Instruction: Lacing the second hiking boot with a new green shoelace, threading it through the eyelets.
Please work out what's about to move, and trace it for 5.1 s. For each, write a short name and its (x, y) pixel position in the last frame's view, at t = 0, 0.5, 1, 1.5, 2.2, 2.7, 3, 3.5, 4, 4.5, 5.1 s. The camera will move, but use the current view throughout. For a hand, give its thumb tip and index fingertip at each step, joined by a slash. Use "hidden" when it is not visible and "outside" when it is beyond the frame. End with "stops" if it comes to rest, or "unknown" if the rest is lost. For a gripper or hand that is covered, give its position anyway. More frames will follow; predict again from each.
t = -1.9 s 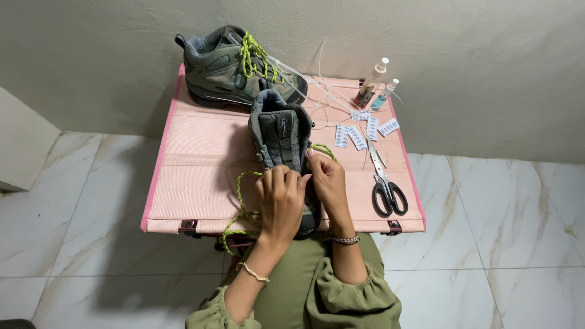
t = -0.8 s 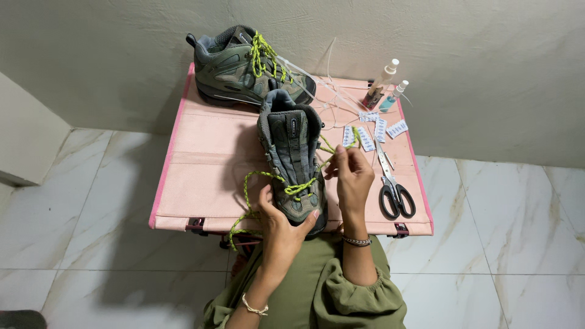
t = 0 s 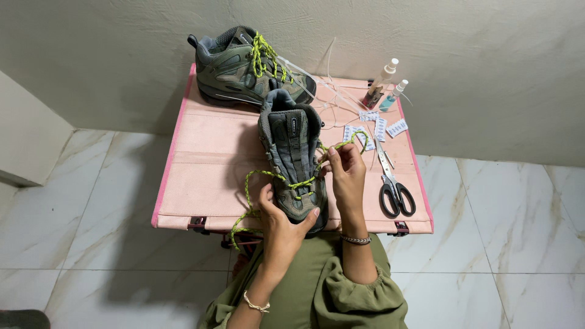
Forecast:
neon green shoelace: (301, 184) (300, 184) (300, 184) (296, 185) (294, 185) (296, 184) (293, 203) (298, 183) (297, 178) (309, 182) (319, 183)
left hand: (316, 211)/(269, 186) (316, 212)/(273, 187) (293, 183)/(269, 175) (272, 172)/(268, 178) (263, 169)/(261, 176) (215, 173)/(237, 164) (322, 219)/(314, 227) (249, 177)/(272, 169) (310, 188)/(321, 202) (304, 222)/(294, 229) (310, 167)/(313, 160)
right hand: (331, 148)/(333, 155) (321, 156)/(327, 165) (346, 148)/(336, 149) (352, 148)/(339, 152) (346, 148)/(335, 150) (343, 147)/(331, 172) (301, 193)/(288, 197) (327, 170)/(322, 173) (343, 157)/(318, 171) (348, 158)/(339, 153) (336, 160)/(327, 153)

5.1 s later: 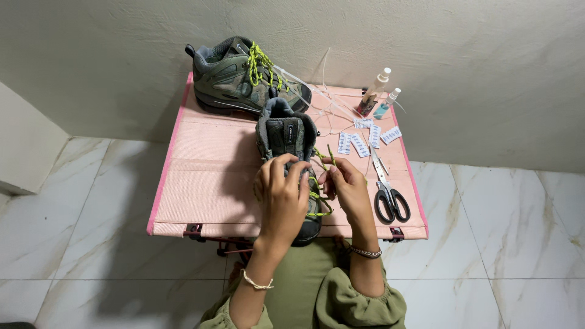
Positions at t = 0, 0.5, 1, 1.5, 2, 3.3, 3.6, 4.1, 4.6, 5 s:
neon green shoelace: (314, 190) (318, 190) (318, 190) (312, 187) (312, 191) (313, 189) (313, 190) (310, 191) (308, 190) (297, 189)
left hand: (305, 174)/(308, 168) (315, 170)/(308, 178) (305, 174)/(304, 176) (304, 171)/(308, 165) (311, 167)/(307, 166) (308, 168)/(305, 166) (308, 166)/(305, 165) (309, 171)/(305, 160) (302, 165)/(304, 158) (268, 167)/(270, 160)
right hand: (331, 168)/(322, 160) (321, 175)/(315, 169) (321, 164)/(320, 166) (311, 179)/(312, 180) (313, 181)/(314, 182) (311, 174)/(309, 174) (311, 177)/(312, 177) (310, 163)/(313, 162) (309, 163)/(314, 165) (312, 158)/(312, 161)

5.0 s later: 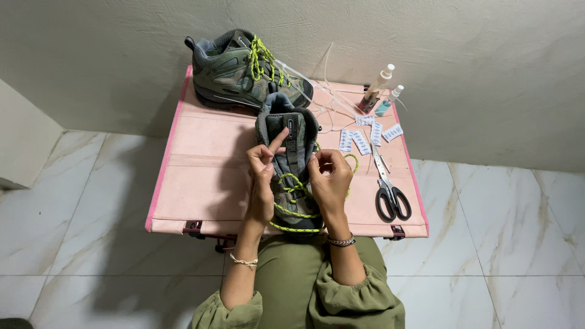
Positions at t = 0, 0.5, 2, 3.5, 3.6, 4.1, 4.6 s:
left hand: (270, 165)/(272, 159) (290, 163)/(285, 161) (301, 175)/(257, 142) (266, 159)/(257, 147) (266, 159)/(257, 146) (266, 216)/(256, 214) (261, 212)/(262, 229)
right hand: (313, 156)/(314, 160) (322, 150)/(316, 151) (332, 149)/(334, 151) (314, 153)/(315, 159) (298, 163)/(305, 167) (304, 161)/(310, 169) (306, 160)/(307, 166)

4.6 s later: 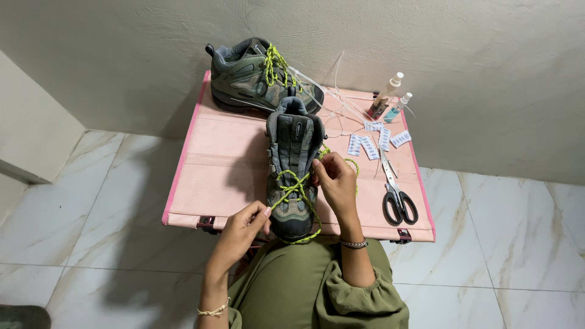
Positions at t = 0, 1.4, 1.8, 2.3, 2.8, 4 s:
left hand: (271, 209)/(271, 225) (304, 212)/(299, 207) (309, 223)/(297, 209) (307, 221)/(298, 213) (307, 215)/(304, 195) (307, 217)/(301, 192)
right hand: (315, 161)/(316, 167) (319, 157)/(322, 160) (354, 150)/(349, 153) (335, 151)/(332, 154) (314, 159)/(318, 164) (332, 150)/(329, 157)

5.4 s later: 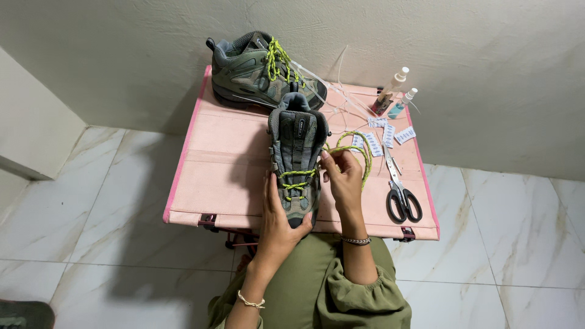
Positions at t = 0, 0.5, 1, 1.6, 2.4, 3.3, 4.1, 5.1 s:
neon green shoelace: (306, 173) (307, 174) (307, 171) (307, 170) (312, 177) (300, 177) (297, 178) (290, 175)
left hand: (310, 218)/(273, 175) (312, 214)/(273, 170) (304, 175)/(271, 153) (298, 172)/(274, 150) (312, 190)/(312, 172) (311, 196)/(310, 181) (267, 182)/(270, 181) (271, 188)/(273, 195)
right hand: (324, 152)/(324, 156) (331, 152)/(329, 160) (315, 159)/(314, 166) (324, 154)/(316, 159) (312, 188)/(314, 192) (313, 194)/(307, 190) (327, 178)/(323, 173) (302, 168)/(303, 165)

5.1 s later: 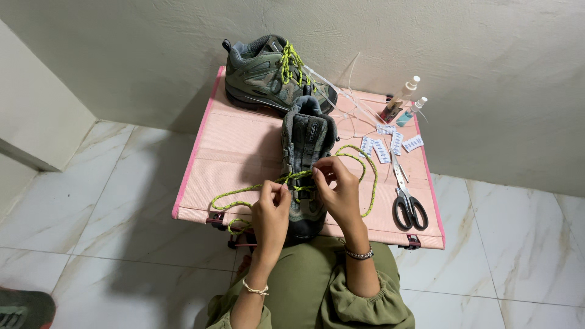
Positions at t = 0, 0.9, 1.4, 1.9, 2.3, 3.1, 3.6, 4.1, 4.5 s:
left hand: (282, 187)/(283, 195) (287, 179)/(290, 185) (286, 181)/(291, 189) (293, 174)/(291, 186) (291, 170)/(290, 182) (289, 171)/(287, 176) (295, 173)/(284, 174) (292, 162)/(277, 162) (289, 163)/(287, 166)
right hand: (314, 169)/(315, 166) (309, 172)/(306, 169) (303, 177)/(303, 167) (316, 166)/(319, 157) (310, 173)/(316, 159) (307, 175)/(315, 159) (307, 175)/(315, 159) stops

